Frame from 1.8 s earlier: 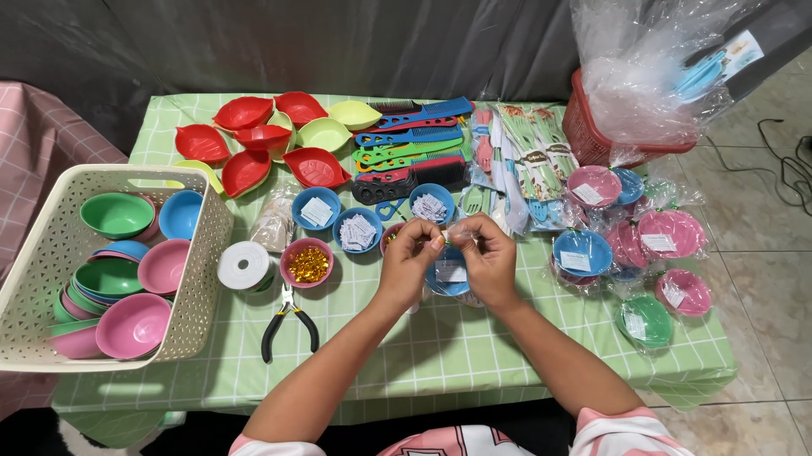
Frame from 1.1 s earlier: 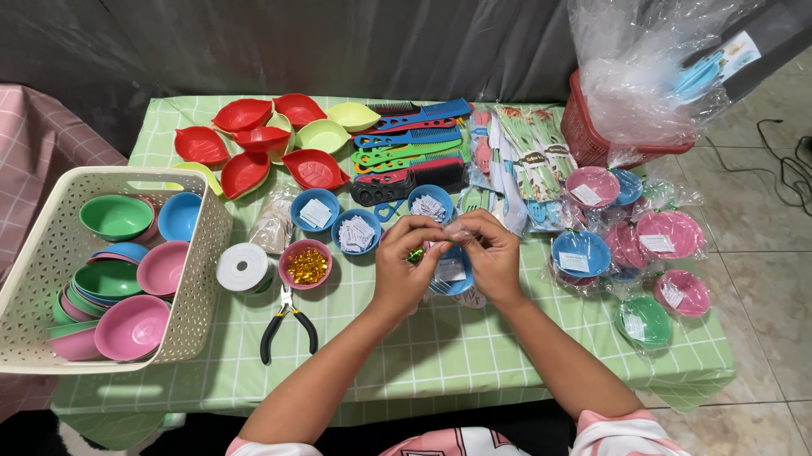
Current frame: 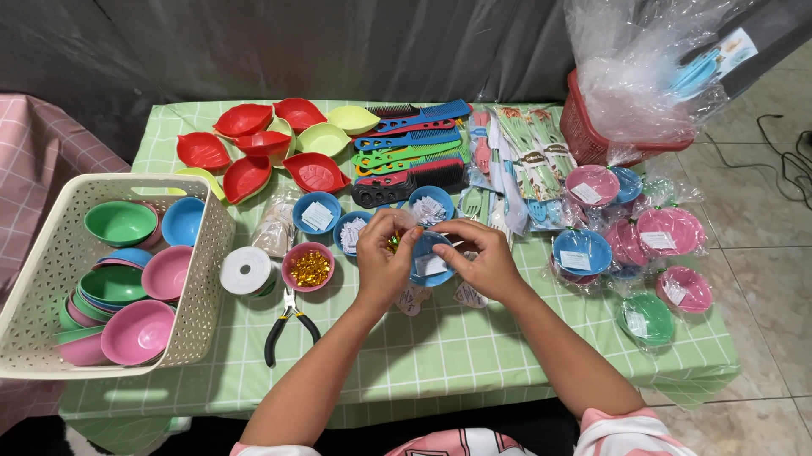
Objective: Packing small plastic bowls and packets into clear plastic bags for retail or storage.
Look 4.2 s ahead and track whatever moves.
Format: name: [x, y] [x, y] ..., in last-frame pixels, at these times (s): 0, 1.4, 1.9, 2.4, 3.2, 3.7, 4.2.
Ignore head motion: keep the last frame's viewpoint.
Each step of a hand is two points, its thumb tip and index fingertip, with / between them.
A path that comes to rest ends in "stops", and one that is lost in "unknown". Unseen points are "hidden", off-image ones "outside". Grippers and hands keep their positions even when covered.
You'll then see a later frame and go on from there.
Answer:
blue bowl in clear bag: [429, 260] [628, 201] stops
clear plastic bag: hidden [630, 100] [711, 71] [496, 203] [476, 219] [481, 221] [481, 209]
left hand: [421, 225]/[415, 236] [432, 256]/[422, 242] [425, 247]/[420, 237] [455, 258]/[449, 234] [441, 252]/[432, 222] [440, 252]/[426, 225] [418, 228]/[416, 221]
right hand: [435, 246]/[432, 230] [642, 119]/[640, 124] [757, 45]/[760, 42] [500, 190]/[523, 160] [497, 203]/[516, 163] [504, 194]/[507, 197] [554, 190]/[524, 167]

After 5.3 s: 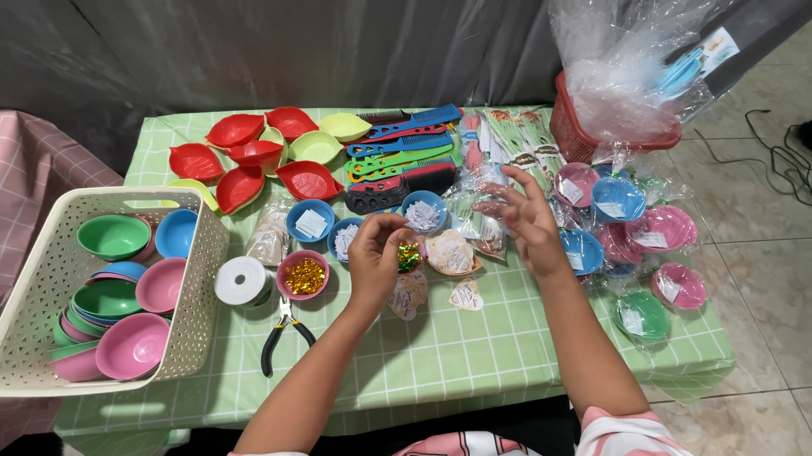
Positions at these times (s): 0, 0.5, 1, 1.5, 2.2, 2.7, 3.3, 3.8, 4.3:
clear plastic bag: [475, 210] [458, 254] [464, 293] [464, 283] [483, 278] [478, 283] [485, 286] [486, 289] [484, 294]
small pink plastic bowl: [161, 284] [161, 284] [161, 284] [161, 284] [161, 284] [161, 284] [161, 284] [167, 282] [344, 218]
left hand: [403, 226]/[404, 222] [429, 249]/[427, 245] [442, 255]/[437, 260] [435, 244]/[429, 264] outside/[324, 452] unknown
right hand: [511, 209]/[505, 169] [476, 214]/[486, 190] [457, 247]/[459, 242] [478, 233]/[480, 245] [489, 202]/[489, 215] [480, 206]/[480, 218] [489, 211]/[489, 220] [480, 219]/[483, 228] [468, 232]/[470, 243]

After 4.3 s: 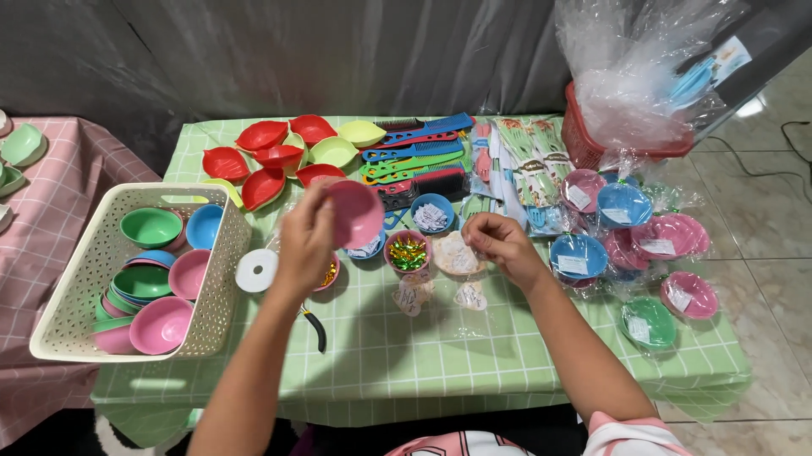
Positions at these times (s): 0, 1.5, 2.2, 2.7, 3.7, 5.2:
clear plastic bag: [482, 291] [506, 283] [488, 283] [478, 269] [493, 258] [475, 273]
small pink plastic bowl: [351, 214] [456, 208] [459, 227] [462, 221] [487, 212] [462, 230]
left hand: [328, 210]/[346, 182] [440, 221]/[436, 191] [455, 241]/[447, 212] [449, 232]/[443, 199] [331, 193]/[330, 175] [313, 203]/[311, 194]
right hand: [469, 231]/[471, 242] [488, 221]/[484, 222] [484, 214]/[475, 188] [488, 210]/[470, 194] [509, 193]/[497, 180] [479, 211]/[466, 200]

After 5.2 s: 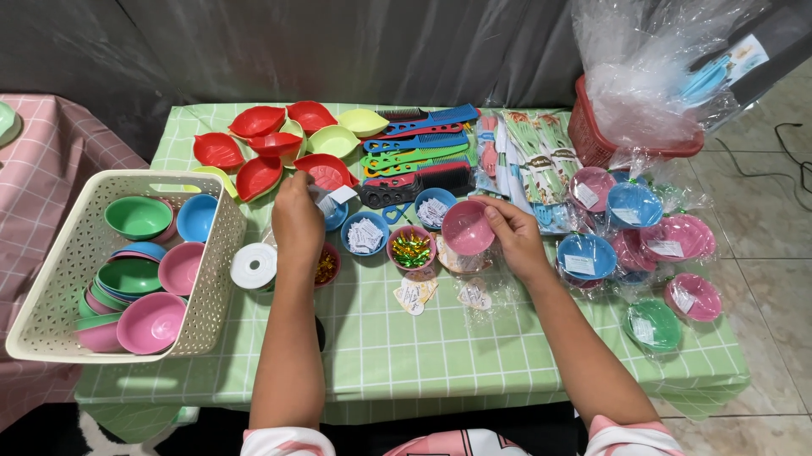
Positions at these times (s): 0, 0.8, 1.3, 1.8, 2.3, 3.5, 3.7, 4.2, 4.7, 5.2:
clear plastic bag: [482, 272] [483, 273] [483, 273] [484, 273] [467, 283] [464, 284] [462, 284] [463, 273] [466, 275] [467, 281]
small pink plastic bowl: [468, 227] [468, 229] [470, 229] [469, 229] [451, 245] [448, 254] [448, 251] [459, 235] [466, 240] [467, 266]
small white paper label: [341, 195] [343, 202] [328, 193] [315, 197] [442, 221] hidden hidden [456, 232] [465, 233] [463, 261]
left hand: [312, 195]/[310, 186] [342, 204]/[340, 202] [325, 193]/[319, 182] [313, 198]/[315, 197] [432, 224]/[437, 216] [435, 231]/[450, 232] [442, 233]/[455, 229] [444, 238]/[443, 208] [457, 227]/[459, 210] [461, 234]/[449, 233]
right hand: [489, 208]/[474, 196] [488, 208]/[474, 198] [489, 208]/[474, 198] [489, 209]/[475, 197] [468, 225]/[454, 213] [460, 231]/[446, 219] [458, 230]/[447, 215] [477, 216]/[466, 206] [484, 214]/[475, 213] [478, 224]/[472, 234]

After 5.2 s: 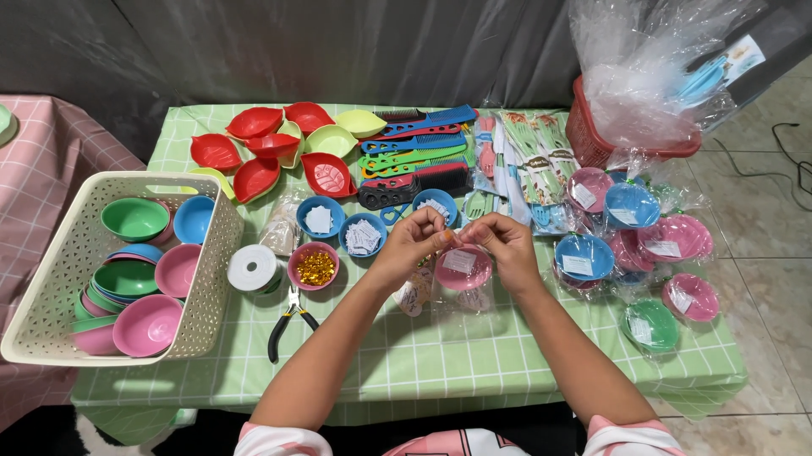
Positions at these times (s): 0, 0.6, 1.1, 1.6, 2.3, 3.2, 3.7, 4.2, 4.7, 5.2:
clear plastic bag: [463, 281] [442, 286] [435, 268] [449, 238] [428, 256] [447, 251] [446, 265] [449, 262] [443, 248] [442, 264]
small pink plastic bowl: [463, 266] [442, 295] [432, 280] [426, 245] [431, 271] [439, 261] [441, 279] [444, 272] [441, 259] [442, 271]
small white paper label: [459, 261] [440, 292] [431, 278] [432, 277] [433, 275] [439, 266] [437, 289] [441, 284] [441, 260] [444, 274]
left hand: [457, 235]/[445, 233] [446, 224]/[436, 226] [454, 228]/[429, 199] [447, 257]/[435, 223] [410, 201]/[407, 220] [457, 243]/[450, 230] [473, 263]/[460, 231] [473, 257]/[469, 252] [453, 231]/[451, 230] [448, 224]/[448, 220]
right hand: [474, 224]/[468, 235] [453, 256]/[454, 258] [448, 255]/[449, 251] [491, 216]/[504, 216] [449, 270]/[438, 226] [484, 232]/[491, 196] [467, 253]/[469, 255] [471, 253]/[476, 261] [485, 235]/[470, 196] [455, 240]/[439, 250]

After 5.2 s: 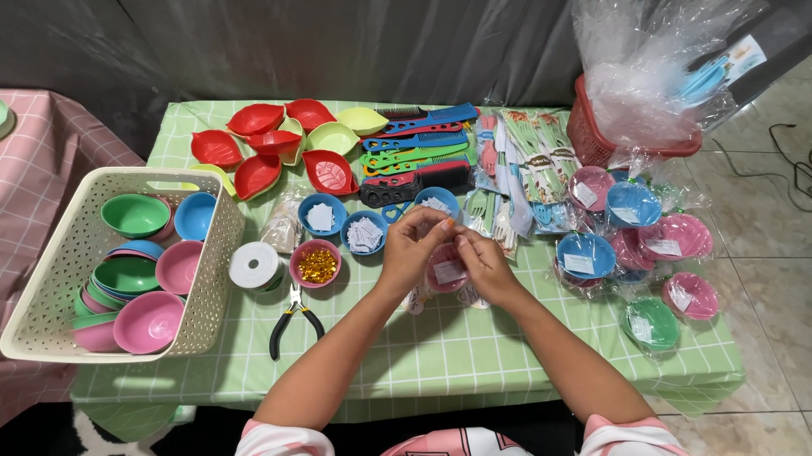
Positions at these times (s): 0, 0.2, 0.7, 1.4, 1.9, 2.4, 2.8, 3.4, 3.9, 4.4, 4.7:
clear plastic bag: [445, 261] [457, 269] [466, 271] [462, 273] [458, 254] [457, 251] [455, 255] [454, 248] [457, 245] [454, 247] [453, 255]
small pink plastic bowl: [445, 269] [458, 276] [467, 278] [462, 282] [458, 260] [457, 259] [456, 264] [457, 255] [458, 251] [454, 254] [454, 264]
small white paper label: [447, 271] [458, 281] [468, 283] [461, 284] [454, 268] [456, 263] [458, 269] [459, 256] [459, 254] [454, 257] [454, 272]
left hand: [452, 221]/[452, 218] [466, 237]/[460, 228] [469, 242]/[467, 231] [454, 227]/[442, 198] [461, 232]/[453, 221] [465, 232]/[464, 229] [461, 232]/[453, 218] [454, 237]/[452, 229] [456, 233]/[458, 227] [458, 229]/[455, 225] [442, 213]/[429, 198]
right hand: [458, 237]/[442, 247] [457, 244]/[442, 255] [470, 238]/[458, 250] [462, 243]/[451, 253] [470, 225]/[471, 212] [471, 226]/[461, 227] [463, 235]/[456, 235] [467, 230]/[463, 229] [468, 228]/[469, 235] [457, 233]/[457, 231] [460, 233]/[459, 232]

